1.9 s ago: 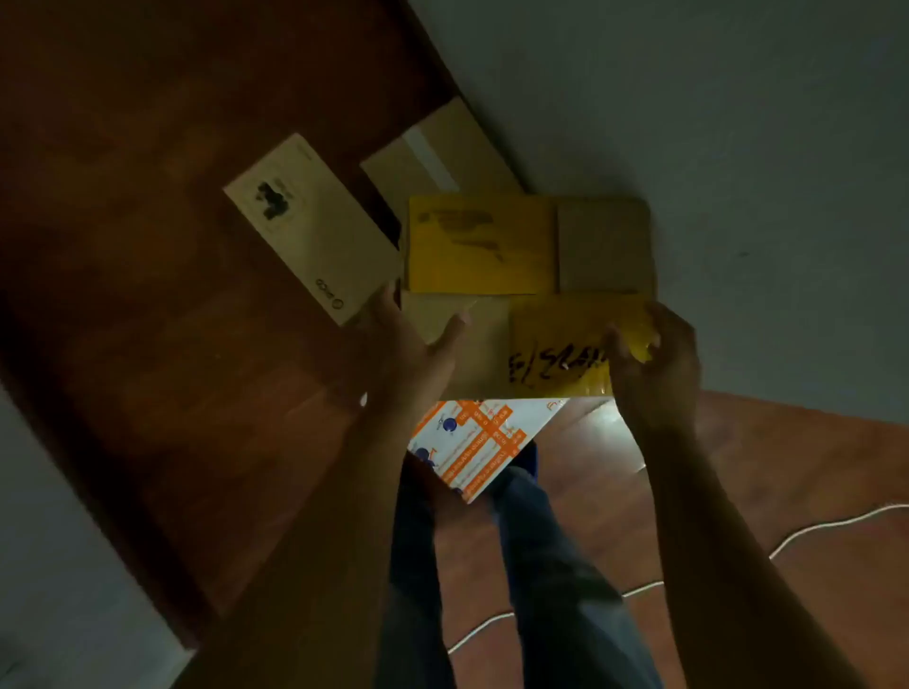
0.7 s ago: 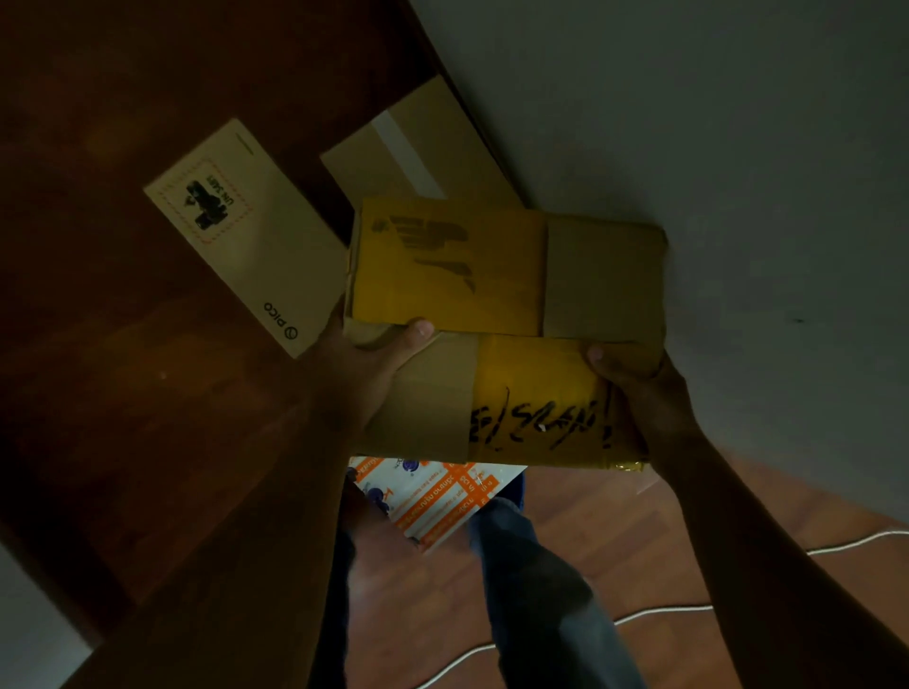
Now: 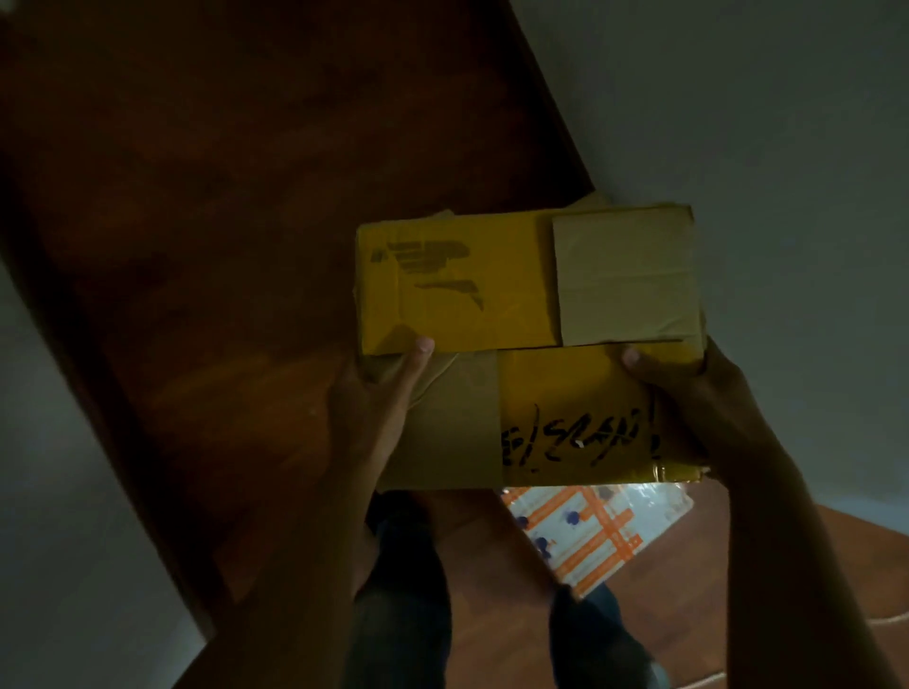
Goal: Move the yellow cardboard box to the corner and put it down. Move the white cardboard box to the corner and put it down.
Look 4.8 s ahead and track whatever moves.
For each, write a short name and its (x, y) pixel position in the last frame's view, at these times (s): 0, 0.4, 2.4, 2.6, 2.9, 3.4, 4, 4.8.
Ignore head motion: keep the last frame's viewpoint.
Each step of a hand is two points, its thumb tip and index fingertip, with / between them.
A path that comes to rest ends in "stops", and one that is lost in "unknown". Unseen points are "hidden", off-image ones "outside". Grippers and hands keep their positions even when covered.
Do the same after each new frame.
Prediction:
yellow cardboard box: (530, 348) (247, 239) (3, 32) (4, 34) outside outside outside outside
left hand: (426, 342)/(379, 321) (116, 248)/(94, 261) (48, 58)/outside (103, 72)/outside unknown
right hand: (630, 352)/(651, 312) (330, 214)/(369, 183) outside (104, 16)/outside unknown

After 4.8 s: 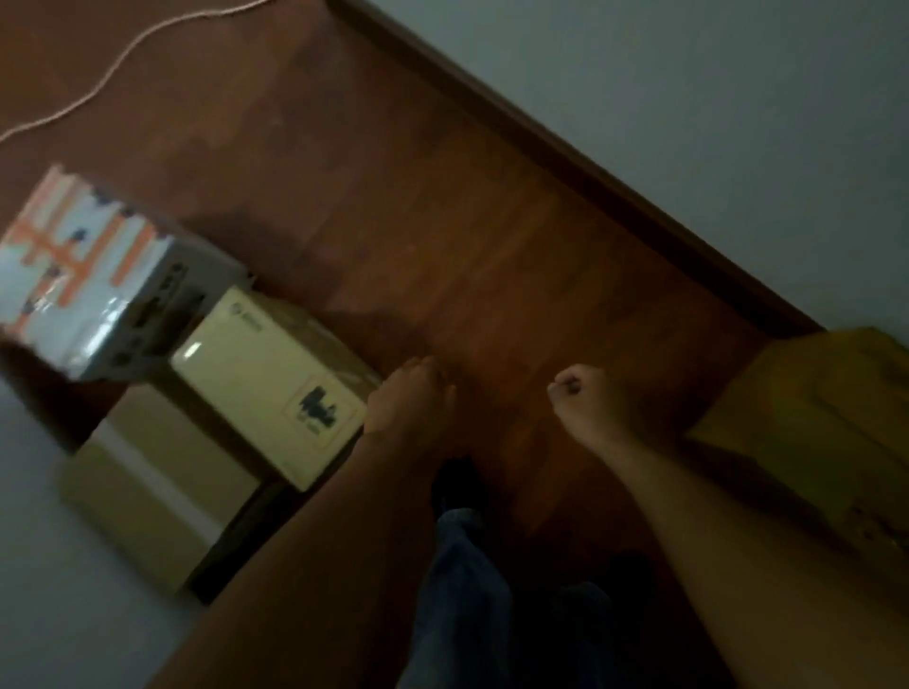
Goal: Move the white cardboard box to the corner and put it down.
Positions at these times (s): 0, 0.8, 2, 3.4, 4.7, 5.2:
white box with orange print: (99, 277) (99, 277) (183, 207) (680, 348) (675, 334) (702, 313)
left hand: (452, 382)/(443, 380) (94, 339)/(89, 339) (138, 240)/(122, 258) (682, 352)/(624, 302) (637, 376)/(688, 301) (602, 329)/(585, 288)
right hand: (555, 380)/(555, 382) (174, 271)/(197, 253) (193, 177)/(212, 155) (741, 424)/(767, 418) (700, 428)/(768, 364) (650, 343)/(668, 309)

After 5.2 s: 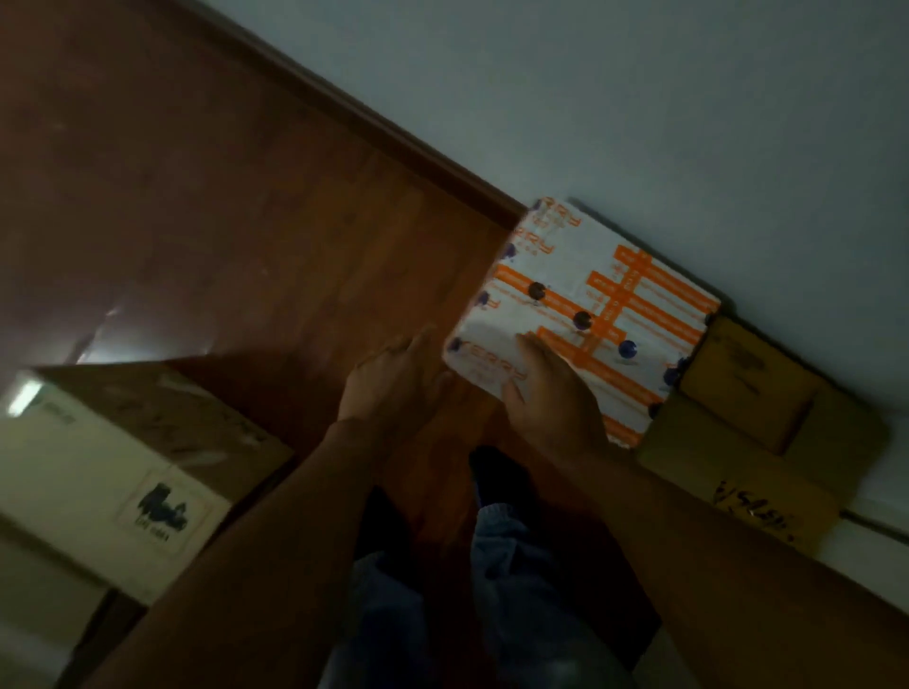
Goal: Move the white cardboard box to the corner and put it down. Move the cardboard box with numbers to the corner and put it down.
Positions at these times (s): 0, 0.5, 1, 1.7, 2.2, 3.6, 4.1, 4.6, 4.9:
cardboard box with handwritten numbers: (135, 469) (135, 469) (135, 469) (83, 503) (88, 485) (210, 369) (423, 356) (785, 435) (812, 445)
left hand: (451, 370)/(432, 321) (149, 499)/(97, 469) (145, 582)/(95, 559) (103, 547)/(13, 588) (90, 542)/(1, 584) (157, 489)/(131, 439) (348, 517)/(334, 421) (777, 615)/(688, 494) (772, 608)/(729, 515)
right hand: (504, 377)/(522, 333) (197, 468)/(196, 408) (160, 526)/(166, 501) (141, 518)/(130, 521) (189, 473)/(244, 452) (287, 440)/(326, 389) (540, 463)/(569, 393) (902, 540)/outside outside

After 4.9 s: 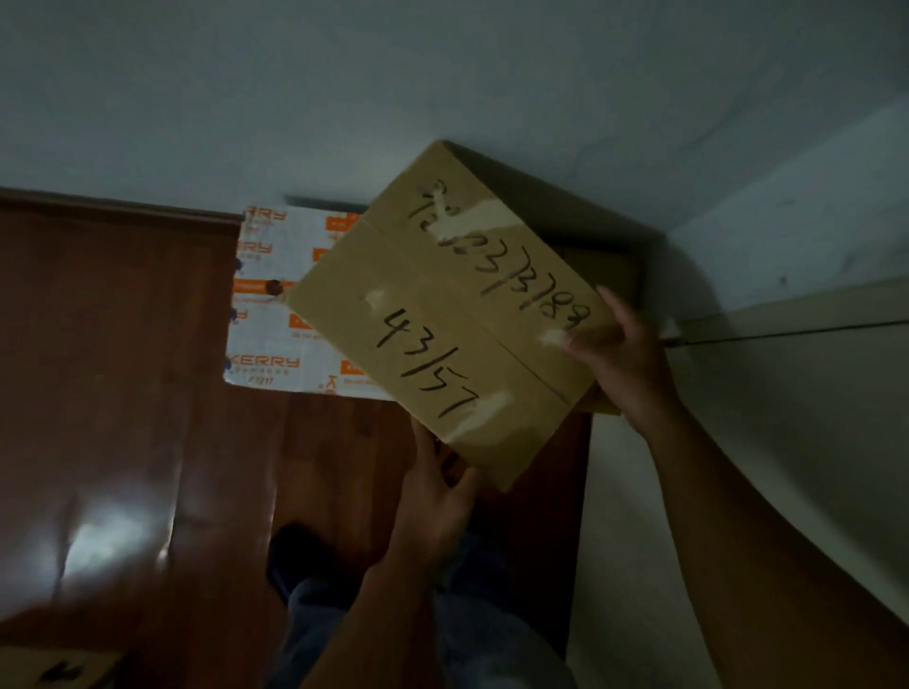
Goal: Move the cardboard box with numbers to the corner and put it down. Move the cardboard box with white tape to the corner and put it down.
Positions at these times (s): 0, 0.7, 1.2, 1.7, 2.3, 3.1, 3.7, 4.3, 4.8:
cardboard box with handwritten numbers: (462, 310) (472, 313) (557, 309) (588, 304) (595, 276) (520, 302) stops
cardboard box with white tape: (60, 668) (60, 668) (60, 668) (60, 668) (60, 668) (60, 668) (60, 668) (60, 668) (95, 671)
left hand: (486, 454)/(441, 397) (359, 290)/(315, 259) (488, 405)/(422, 302) (506, 393)/(488, 310) (506, 371)/(493, 278) (118, 504)/(104, 471) outside outside outside
right hand: (559, 333)/(601, 281) (514, 416)/(569, 380) (596, 363)/(668, 317) (585, 412)/(655, 332) (580, 380)/(650, 298) (172, 431)/(196, 386) outside outside outside

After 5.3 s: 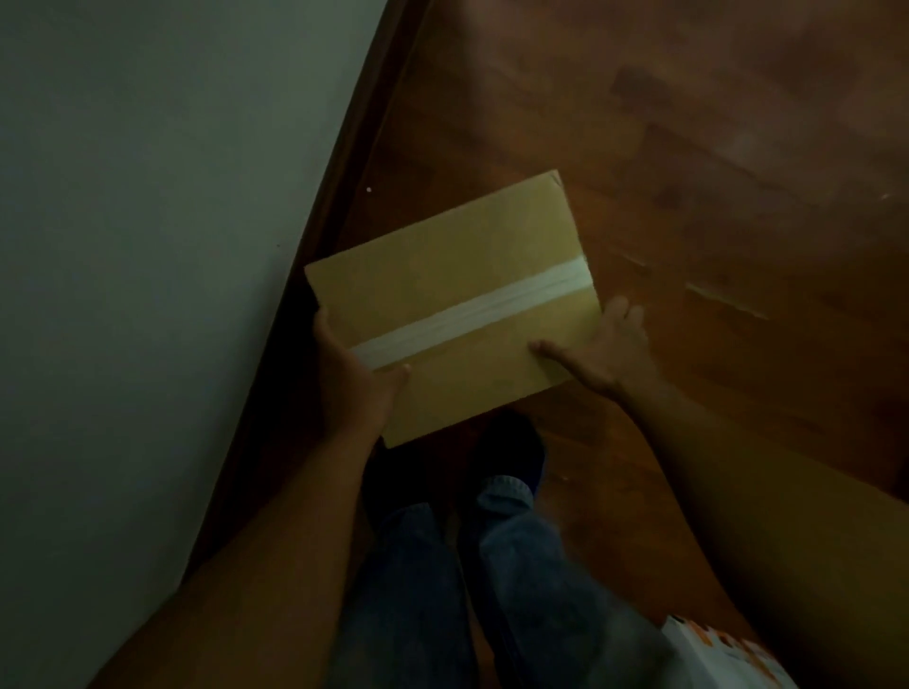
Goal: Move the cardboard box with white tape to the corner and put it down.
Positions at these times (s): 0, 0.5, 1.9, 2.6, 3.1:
cardboard box with white tape: (457, 308) (473, 296) outside outside outside
left hand: (412, 366)/(323, 309) (414, 311)/(355, 285) outside outside outside
right hand: (536, 337)/(601, 312) (564, 328)/(594, 318) outside outside outside

